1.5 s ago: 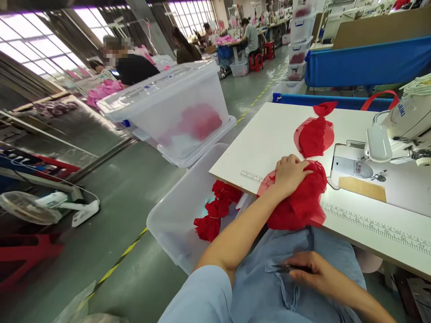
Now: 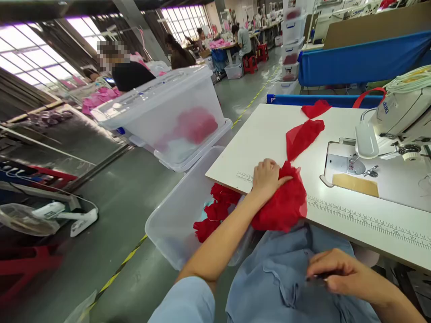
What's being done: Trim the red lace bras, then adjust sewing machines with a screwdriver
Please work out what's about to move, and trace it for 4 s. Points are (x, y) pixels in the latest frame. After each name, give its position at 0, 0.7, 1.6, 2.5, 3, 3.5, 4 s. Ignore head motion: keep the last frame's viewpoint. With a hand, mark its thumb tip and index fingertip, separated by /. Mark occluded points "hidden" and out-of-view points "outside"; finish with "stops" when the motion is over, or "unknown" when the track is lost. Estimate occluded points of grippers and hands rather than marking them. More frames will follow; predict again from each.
thread snips: hidden (269, 248) (311, 251) (328, 258) (341, 263) (274, 251) hidden
bundle of red lace pieces: (284, 202) (252, 280) (269, 260) (278, 232) (283, 230) (253, 282) (269, 274)
chain of red lace pieces: (302, 144) (294, 165) (297, 154) (303, 151) (306, 157) (295, 168) (297, 165)
left hand: (288, 180)/(278, 174) (246, 273)/(256, 269) (267, 249)/(269, 260) (292, 197)/(298, 201) (279, 209)/(280, 204) (239, 274)/(250, 272) (266, 250)/(276, 240)

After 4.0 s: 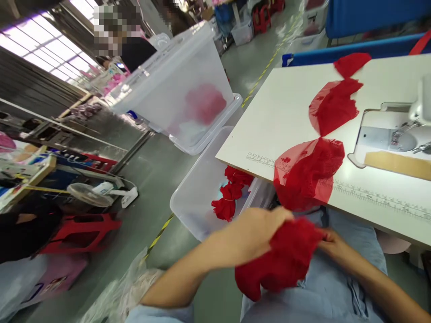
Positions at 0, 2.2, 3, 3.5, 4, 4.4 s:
thread snips: hidden hidden (300, 233) (294, 230) (317, 262) (308, 225)
bundle of red lace pieces: (283, 256) (311, 199) (266, 265) (270, 266) (313, 190) (281, 245)
chain of red lace pieces: (322, 137) (322, 137) (327, 140) (326, 137) (349, 107) (320, 129)
small white label: hidden hidden hidden (361, 70) (361, 70) (329, 112)
left hand: (280, 231)/(291, 223) (333, 163)/(339, 162) (265, 248)/(271, 245) (264, 263)/(275, 255) (309, 159)/(321, 155) (262, 243)/(281, 243)
right hand: (303, 236)/(297, 242) (309, 234)/(304, 239) (306, 235)/(294, 231) (295, 233)/(285, 231) (317, 270)/(304, 267) (314, 229)/(300, 223)

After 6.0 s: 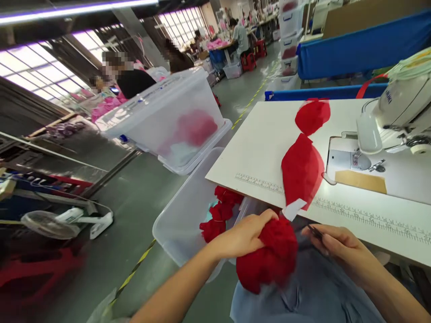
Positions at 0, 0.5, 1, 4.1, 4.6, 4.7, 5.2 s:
thread snips: (317, 234) (278, 238) (278, 238) hidden (349, 214) stops
bundle of red lace pieces: (269, 254) (257, 273) (259, 277) hidden hidden hidden (204, 233)
small white label: (294, 209) (280, 226) (279, 214) stops
left hand: (275, 234)/(279, 228) (255, 260)/(262, 246) (252, 270)/(265, 254) unknown
right hand: (320, 234)/(303, 237) (278, 240)/(271, 245) (278, 240)/(271, 245) unknown

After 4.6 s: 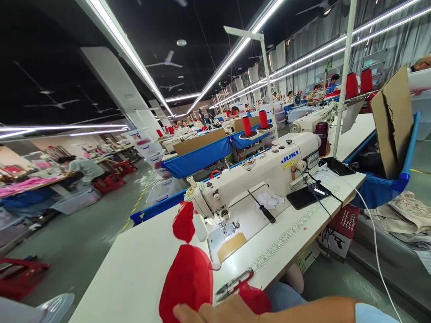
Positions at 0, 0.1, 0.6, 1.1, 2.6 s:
thread snips: (234, 284) (234, 284) (234, 284) (229, 285) outside
chain of red lace pieces: (186, 260) (186, 260) (186, 260) (186, 260) (165, 270)

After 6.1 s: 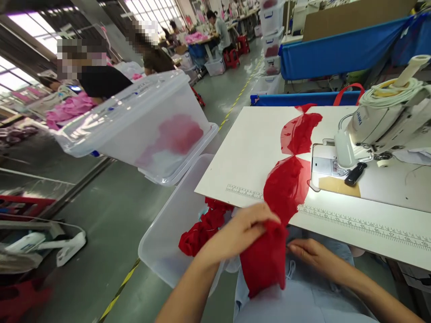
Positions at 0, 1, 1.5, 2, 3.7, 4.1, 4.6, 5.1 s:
thread snips: hidden (271, 238) (282, 249) (296, 262) hidden (274, 241) (263, 240) (288, 254)
chain of red lace pieces: (293, 160) (278, 159) (280, 155) (289, 142) (283, 138) (281, 161) (280, 161) (291, 142)
bundle of red lace pieces: (265, 258) (259, 268) (262, 264) (286, 203) (276, 191) (255, 270) (255, 274) (283, 194)
left hand: (266, 221)/(284, 226) (252, 260)/(257, 260) (257, 254)/(262, 257) (282, 176)/(288, 176) (281, 161)/(270, 154) (254, 262)/(258, 253) (252, 269)/(258, 265) (290, 166)/(289, 164)
right hand: (286, 247)/(291, 264) (273, 238)/(276, 256) (274, 236)/(271, 252) (301, 262)/(290, 270) unknown

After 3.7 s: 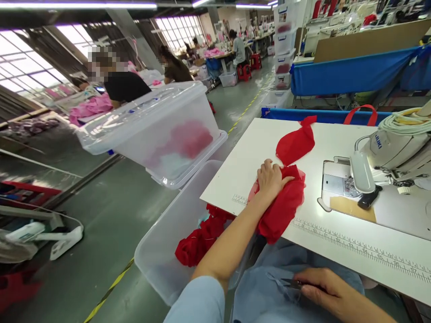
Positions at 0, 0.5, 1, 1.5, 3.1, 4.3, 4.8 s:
thread snips: hidden (281, 261) (268, 258) (295, 278) (301, 274) (268, 268) (284, 268)
chain of red lace pieces: (293, 151) (292, 176) (290, 175) (302, 157) (309, 145) (286, 178) (292, 175)
bundle of red lace pieces: (283, 205) (258, 292) (258, 296) (291, 209) (293, 189) (247, 300) (249, 306)
left hand: (291, 175)/(280, 167) (257, 283)/(262, 273) (254, 291)/(261, 287) (300, 180)/(299, 178) (305, 168)/(296, 156) (240, 294)/(258, 278) (247, 290)/(264, 280)

